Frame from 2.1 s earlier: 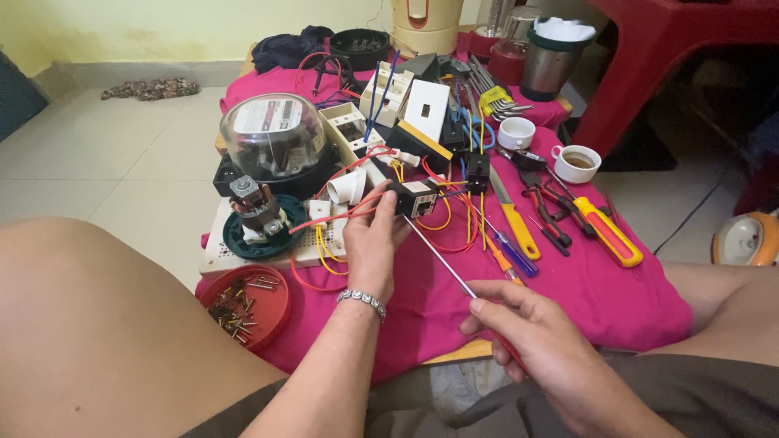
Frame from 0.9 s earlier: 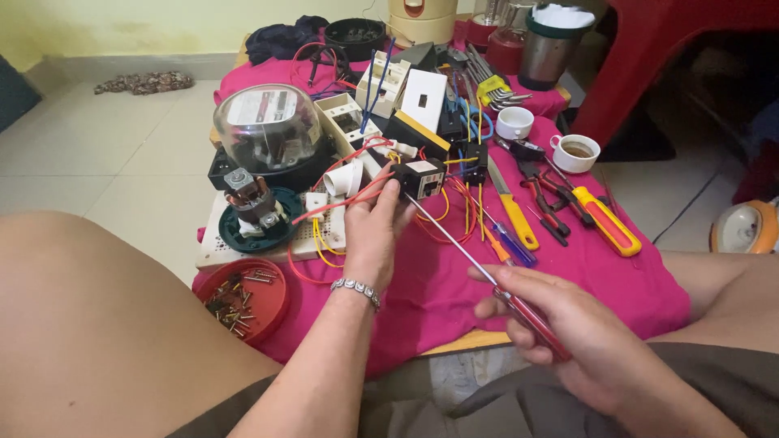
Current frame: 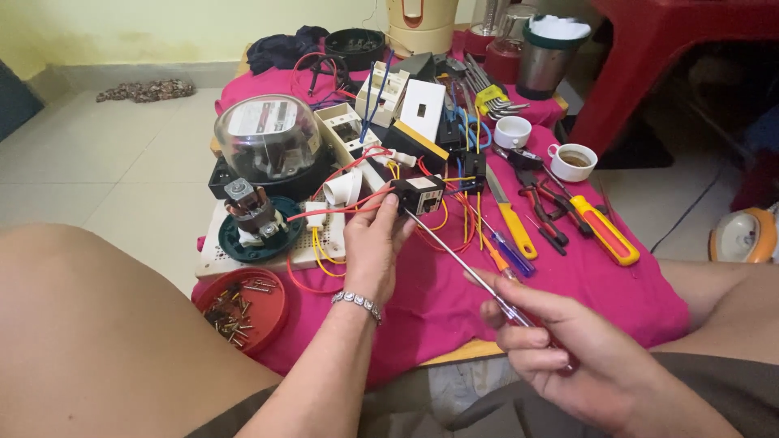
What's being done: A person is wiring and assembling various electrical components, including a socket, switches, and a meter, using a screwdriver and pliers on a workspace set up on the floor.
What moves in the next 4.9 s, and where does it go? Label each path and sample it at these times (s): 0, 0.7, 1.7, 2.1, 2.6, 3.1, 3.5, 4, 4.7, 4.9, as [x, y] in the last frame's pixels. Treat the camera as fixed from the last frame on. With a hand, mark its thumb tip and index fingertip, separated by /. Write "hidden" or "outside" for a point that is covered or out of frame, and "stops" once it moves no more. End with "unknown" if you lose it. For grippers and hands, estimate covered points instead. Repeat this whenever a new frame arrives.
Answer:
red-handled screwdriver: [493, 293] [480, 293] [484, 303] [487, 299] [472, 290] [484, 296] [473, 286] [476, 290] [487, 295] [475, 289]
left hand: [388, 200]/[397, 193] [388, 198]/[395, 190] [388, 196]/[391, 182] [390, 199]/[394, 187] [390, 197]/[392, 183] [393, 200]/[396, 183] [389, 196]/[390, 179] stops
right hand: [510, 286]/[488, 291] [482, 307]/[466, 277] [496, 294]/[458, 274] [503, 287]/[476, 283] [480, 302]/[463, 275] [501, 291]/[475, 283] [483, 298]/[466, 274] [487, 299]/[465, 275] [499, 291]/[465, 274] [487, 298]/[453, 272]

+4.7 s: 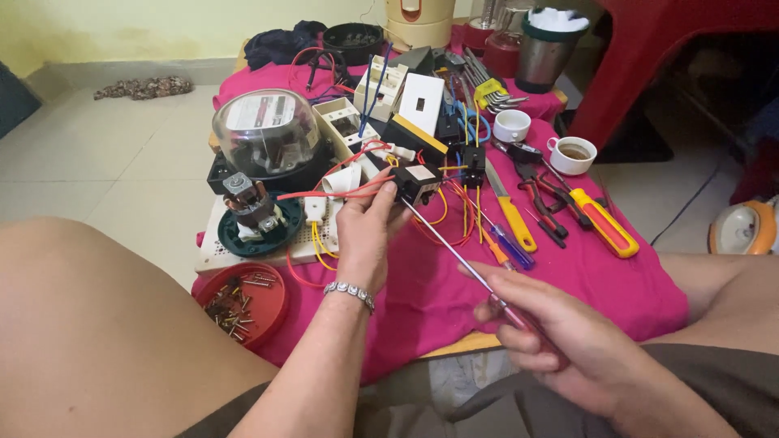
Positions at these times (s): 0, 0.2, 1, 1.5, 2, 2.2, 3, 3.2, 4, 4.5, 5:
red-handled screwdriver: [486, 286] [474, 279] [512, 259] [499, 253] [469, 297] stops
black circuit breaker with white label and red, blue and yellow wires: [416, 181] [414, 181] [386, 171] [395, 183] [425, 208] [444, 223] [436, 257] [441, 251] [472, 205] [442, 187] [410, 179]
left hand: [389, 187]/[392, 171] [386, 187]/[390, 169] [351, 183]/[364, 183] [352, 182]/[369, 181] [388, 177]/[399, 193] [419, 186]/[429, 204] [422, 205]/[420, 207] [420, 190]/[421, 200] [468, 242]/[450, 220] [437, 220]/[421, 205] [429, 206]/[416, 201]
right hand: [498, 284]/[464, 268] [486, 291]/[452, 266] [531, 247]/[486, 252] [509, 269]/[508, 257] [514, 228]/[518, 203] [468, 228]/[467, 213] [447, 260]/[441, 256] [452, 250]/[442, 258] [472, 220]/[473, 214] [457, 222]/[461, 219] [423, 237]/[429, 238]

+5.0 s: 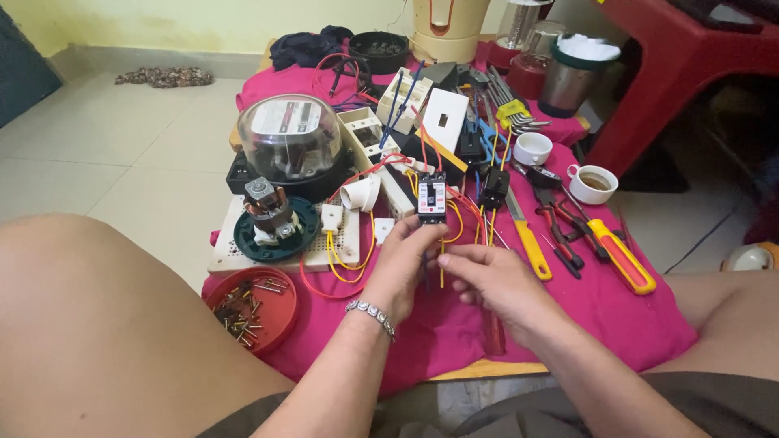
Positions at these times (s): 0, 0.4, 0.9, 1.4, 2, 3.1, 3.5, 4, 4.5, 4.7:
black circuit breaker with white label and red, blue and yellow wires: [431, 197] [459, 204] [475, 199] [533, 162] [566, 157] [520, 160] stops
left hand: [448, 226]/[434, 218] [458, 237]/[445, 222] [468, 237]/[462, 224] [439, 225]/[446, 229] [447, 229]/[462, 234] [457, 241]/[456, 233] [436, 242]/[431, 226] [432, 259]/[433, 241] [451, 264]/[454, 251] [454, 260]/[457, 248]
right hand: [440, 257]/[444, 257] [448, 265]/[445, 261] [461, 272]/[450, 272] [499, 213]/[500, 217] [525, 185]/[524, 191] [534, 217]/[539, 207] [535, 250]/[530, 250] [505, 281]/[518, 251] [542, 247]/[550, 242] [560, 231]/[566, 233]

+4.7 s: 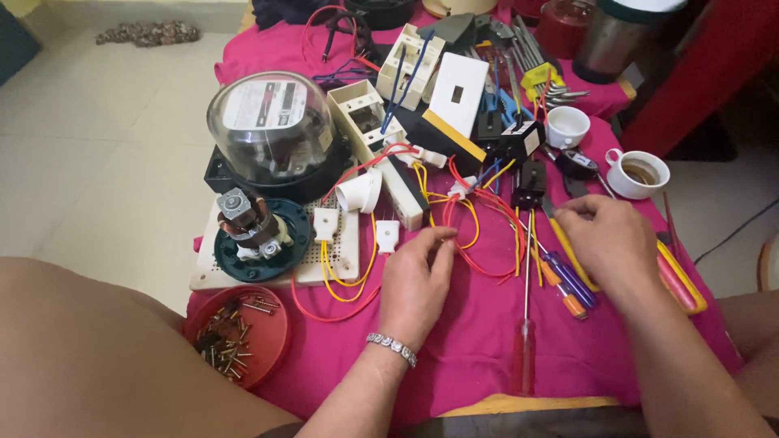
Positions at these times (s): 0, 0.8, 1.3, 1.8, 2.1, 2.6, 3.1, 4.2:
round red dish of screws: [239, 336] [302, 295] [376, 326] [445, 324] [473, 274] [441, 232] [440, 239] [442, 244]
left hand: [449, 247]/[453, 235] [412, 182]/[415, 168] [406, 181]/[410, 168] [414, 220]/[417, 211] [442, 237]/[433, 239] [403, 218]/[405, 219] [427, 221]/[428, 221] [420, 225]/[430, 229]
right hand: [562, 213]/[569, 215] [376, 313]/[372, 308] [391, 314]/[390, 298] [476, 291]/[457, 279] [507, 258]/[488, 243] [477, 229]/[482, 218] [451, 230]/[444, 217] [440, 252]/[437, 246]

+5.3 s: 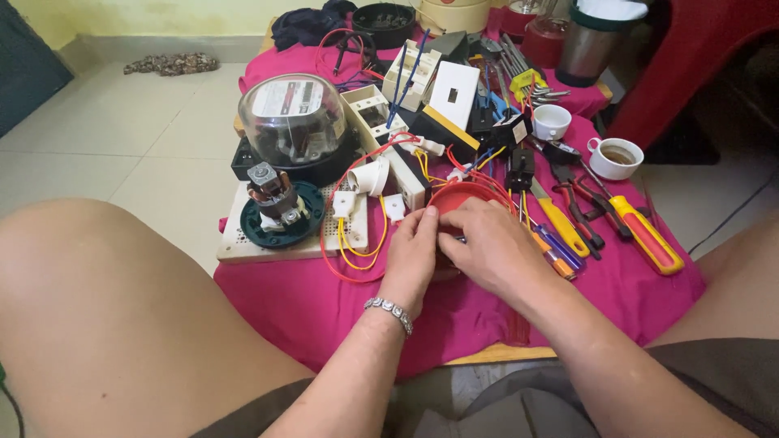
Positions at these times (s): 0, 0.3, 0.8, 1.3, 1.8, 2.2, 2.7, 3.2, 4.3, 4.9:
round red dish of screws: [463, 217] [462, 217] [459, 215] [457, 211] [457, 211] [457, 211] [458, 215] [457, 215] [455, 216] [444, 213]
left hand: [436, 207]/[438, 211] [432, 206]/[434, 212] [431, 206]/[435, 210] [431, 206]/[437, 210] [430, 204]/[434, 211] [431, 205]/[435, 210] [432, 206]/[435, 212] [431, 205]/[433, 212] [423, 204]/[426, 211] [415, 199]/[417, 206]
right hand: [444, 240]/[442, 234] [443, 240]/[441, 231] [441, 241]/[439, 237] [439, 237]/[438, 237] [439, 237]/[439, 236] [442, 233]/[440, 232] [444, 236]/[443, 239] [445, 235]/[444, 237] [452, 234]/[449, 227] [453, 226]/[448, 219]

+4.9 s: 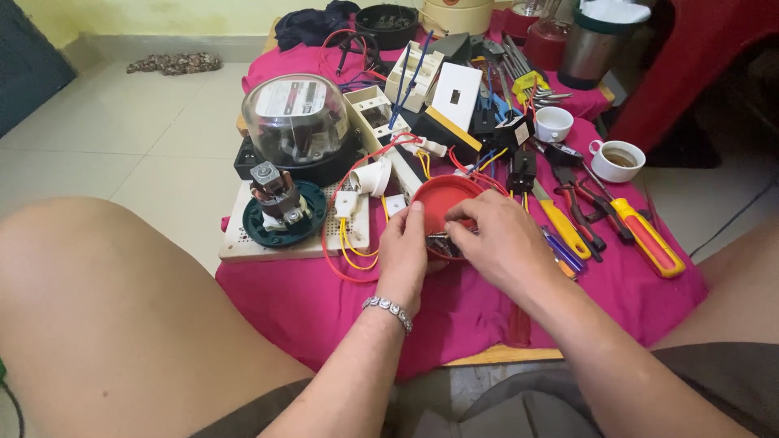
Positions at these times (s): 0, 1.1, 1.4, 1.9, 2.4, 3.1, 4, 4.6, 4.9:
round red dish of screws: [447, 217] [452, 216] [452, 216] [450, 217] [450, 221] [463, 237] [457, 240] [452, 268] [448, 271]
left hand: [418, 203]/[420, 209] [414, 201]/[418, 209] [413, 201]/[417, 208] [411, 202]/[417, 212] [415, 212]/[409, 213] [424, 215]/[411, 202] [404, 209]/[405, 199] [373, 191]/[372, 174] [340, 173]/[338, 152]
right hand: [456, 230]/[451, 223] [473, 217]/[492, 197] [473, 214]/[492, 200] [470, 218]/[482, 206] [483, 227]/[485, 211] [508, 233]/[499, 221] [495, 231]/[488, 216] [471, 240]/[458, 227] [467, 241]/[459, 225]

